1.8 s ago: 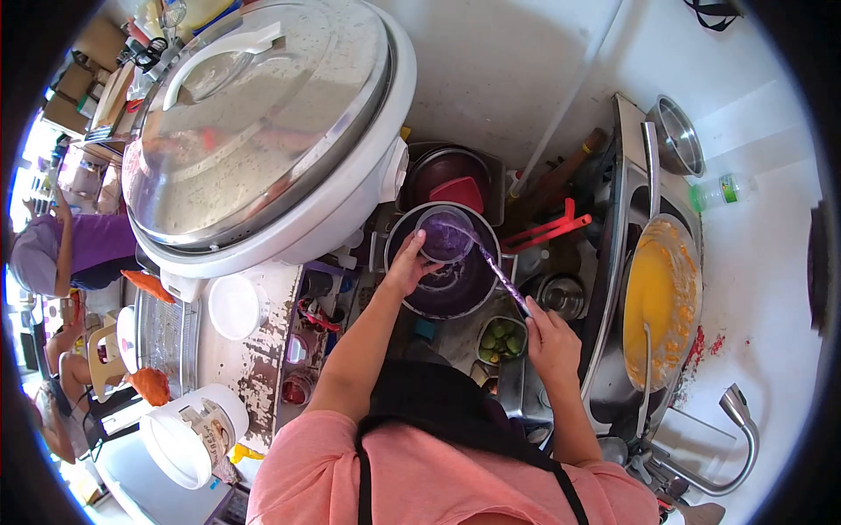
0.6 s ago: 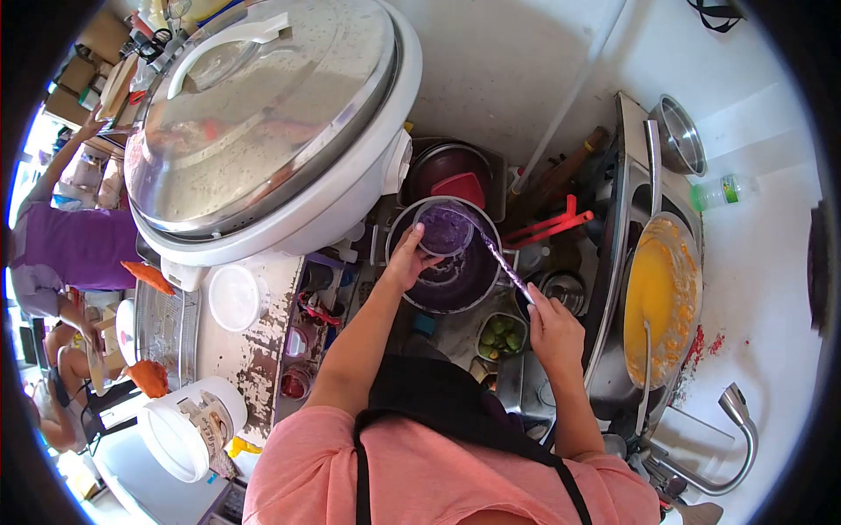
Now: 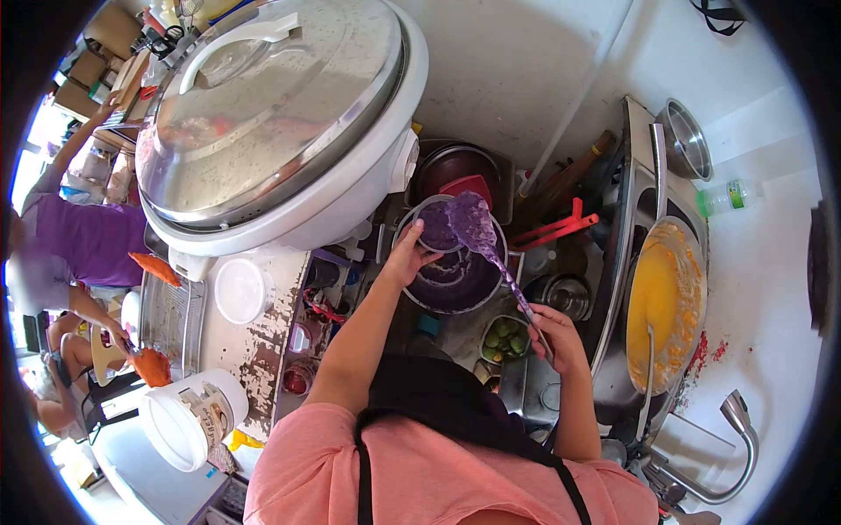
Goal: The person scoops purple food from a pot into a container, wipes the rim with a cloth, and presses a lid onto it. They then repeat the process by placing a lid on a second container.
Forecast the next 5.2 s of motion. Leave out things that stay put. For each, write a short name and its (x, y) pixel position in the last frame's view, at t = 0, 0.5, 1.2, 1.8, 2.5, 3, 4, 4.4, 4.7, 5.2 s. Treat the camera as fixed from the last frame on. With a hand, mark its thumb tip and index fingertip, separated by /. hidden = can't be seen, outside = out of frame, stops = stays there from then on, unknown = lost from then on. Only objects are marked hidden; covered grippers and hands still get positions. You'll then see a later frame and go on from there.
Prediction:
clear plastic tub of purple food: (438, 224) (429, 216) (440, 216) (455, 212) (463, 211) (471, 215) (470, 212) (458, 207) (417, 263) (266, 357)
long metal serving spoon coated in purple: (501, 266) (492, 280) (472, 278) (476, 283) stops
left hand: (419, 220)/(428, 218) (403, 212)/(417, 212) (410, 215)/(421, 211) (432, 211)/(450, 207) (449, 208)/(462, 207) (459, 214)/(470, 213) (456, 213)/(462, 211) (439, 208)/(451, 208) (382, 267)/(404, 259) (249, 384)/(260, 357)
right hand: (536, 316)/(525, 308) (506, 313)/(509, 305) (483, 296)/(485, 282) (460, 278)/(469, 243) (476, 267)/(486, 233) (477, 272)/(496, 234) (511, 272)/(503, 239) (517, 288)/(518, 259) (497, 284)/(492, 248) (361, 325)/(333, 305)

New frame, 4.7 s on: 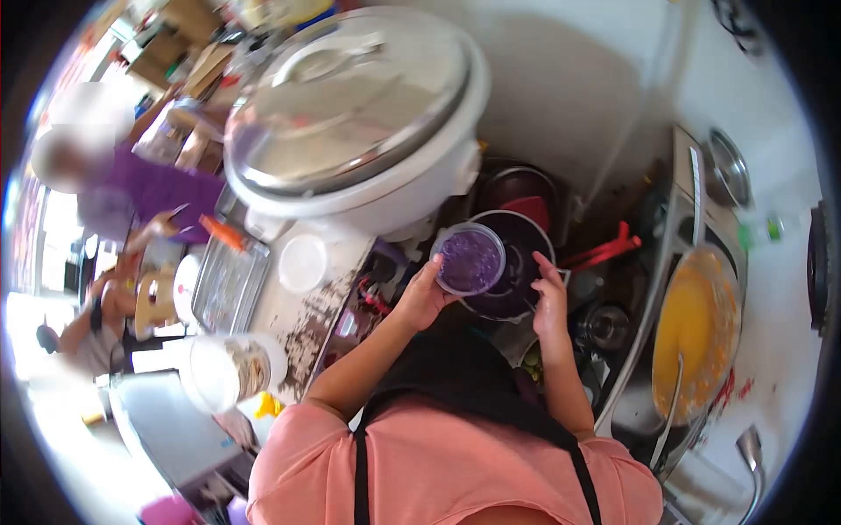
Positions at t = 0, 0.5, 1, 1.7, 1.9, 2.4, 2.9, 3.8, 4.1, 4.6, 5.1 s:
clear plastic tub of purple food: (468, 259) (317, 324) (284, 316) (283, 313) (283, 313) (283, 313) (283, 313) (283, 313) (292, 330) stops
red and black patterned cloth: (373, 301) (373, 301) (373, 301) (373, 301) (373, 301) (373, 301) (380, 309) (394, 328) (365, 311) (336, 319) (332, 318)
left hand: (436, 255)/(457, 252) (295, 343)/(311, 323) (269, 339)/(281, 326) (422, 272)/(437, 263) (480, 275)/(491, 269) (432, 341)/(432, 319) (351, 392)/(350, 383) (283, 341)/(287, 341) (288, 358)/(290, 358) (287, 353)/(286, 343) (288, 350)/(288, 336)
right hand: (537, 286)/(536, 254) (410, 303)/(388, 283) (382, 310)/(362, 296) (537, 310)/(538, 286) (596, 380)/(607, 361) (480, 321)/(473, 306) (369, 306)/(373, 303) (396, 323)/(402, 323) (365, 312)/(370, 309) (321, 309)/(325, 306) (317, 324)/(310, 315)

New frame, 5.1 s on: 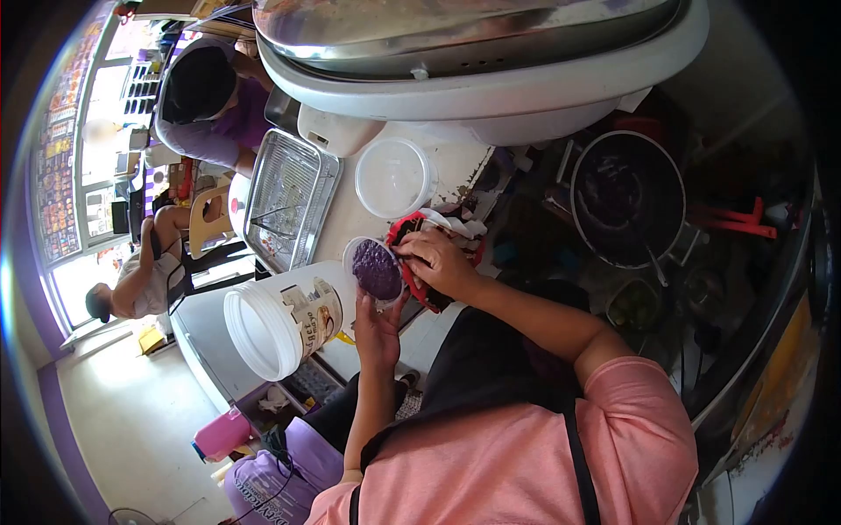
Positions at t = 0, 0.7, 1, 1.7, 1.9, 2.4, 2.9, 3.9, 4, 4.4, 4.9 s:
clear plastic tub of purple food: (374, 270) (366, 246) stops
red and black patterned cloth: (434, 256) (456, 268) (449, 257) (492, 284) (501, 295) (497, 301) (514, 312) hidden hidden hidden hidden
left hand: (368, 296)/(368, 273) (370, 294)/(374, 279) (432, 276)/(455, 257) (474, 296)/(482, 271) (489, 295)/(497, 270) (464, 270)/(497, 247) (511, 284)/(521, 259) (407, 320)/(417, 307) (403, 318)/(412, 305) (374, 307)/(369, 288) (357, 290)/(346, 263)
right hand: (411, 261)/(400, 250) (457, 270)/(449, 264) (456, 280)/(444, 257) (487, 312)/(483, 225) (495, 316)/(480, 225) (517, 327)/(509, 212) (515, 294)/(499, 230) (466, 223)/(457, 214) (474, 220)/(470, 217) (392, 271)/(382, 245) (393, 230)/(347, 180)

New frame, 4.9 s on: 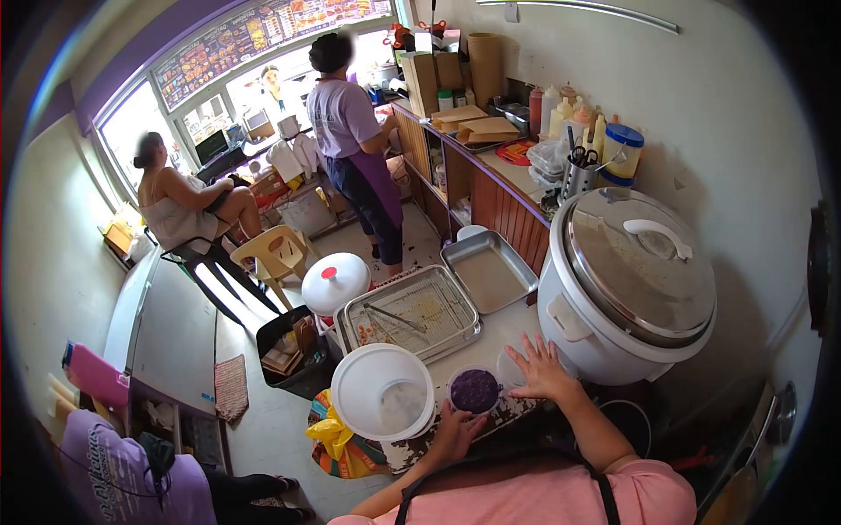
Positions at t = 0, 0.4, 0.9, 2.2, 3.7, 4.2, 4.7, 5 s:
clear plastic tub of purple food: (473, 391) (473, 391) (469, 375) (465, 380) (452, 376) (448, 376) (456, 375) (456, 373)
round clear plastic lid: (518, 365) (518, 365) (518, 367) (487, 378) (454, 374) (452, 373) (458, 372) (458, 371)
left hand: (469, 415)/(461, 395) (466, 402)/(457, 385) (463, 397)/(449, 380) (455, 394)/(452, 384) (441, 392)/(456, 387) (450, 391)/(462, 385) stops
right hand: (512, 393)/(509, 347) (509, 391)/(511, 345) (507, 389)/(518, 340) (480, 398)/(494, 356) (445, 390)/(444, 357) (437, 383)/(432, 357) (449, 373)/(456, 340) (452, 368)/(463, 336)

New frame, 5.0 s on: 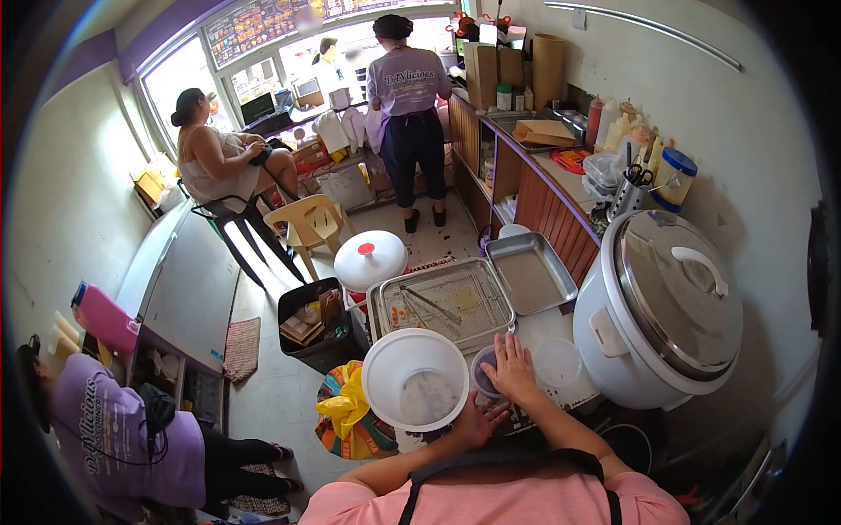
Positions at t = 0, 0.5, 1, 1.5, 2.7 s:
clear plastic tub of purple food: (489, 371) (501, 365) (501, 365) (501, 365) (515, 353)
round clear plastic lid: (491, 369) (501, 363) (501, 363) (501, 363) (516, 351)
round clear plastic lid: (557, 362) (554, 357) (553, 387) (566, 392) (566, 387)
left hand: (477, 390)/(488, 388) (487, 389)/(485, 382) (499, 383)/(489, 371) (484, 401)/(486, 392) (502, 422)/(506, 416)
right hand: (483, 365)/(499, 334) (524, 366)/(536, 336) (539, 412)/(542, 384) (551, 416)/(557, 390) (491, 373)/(493, 343)

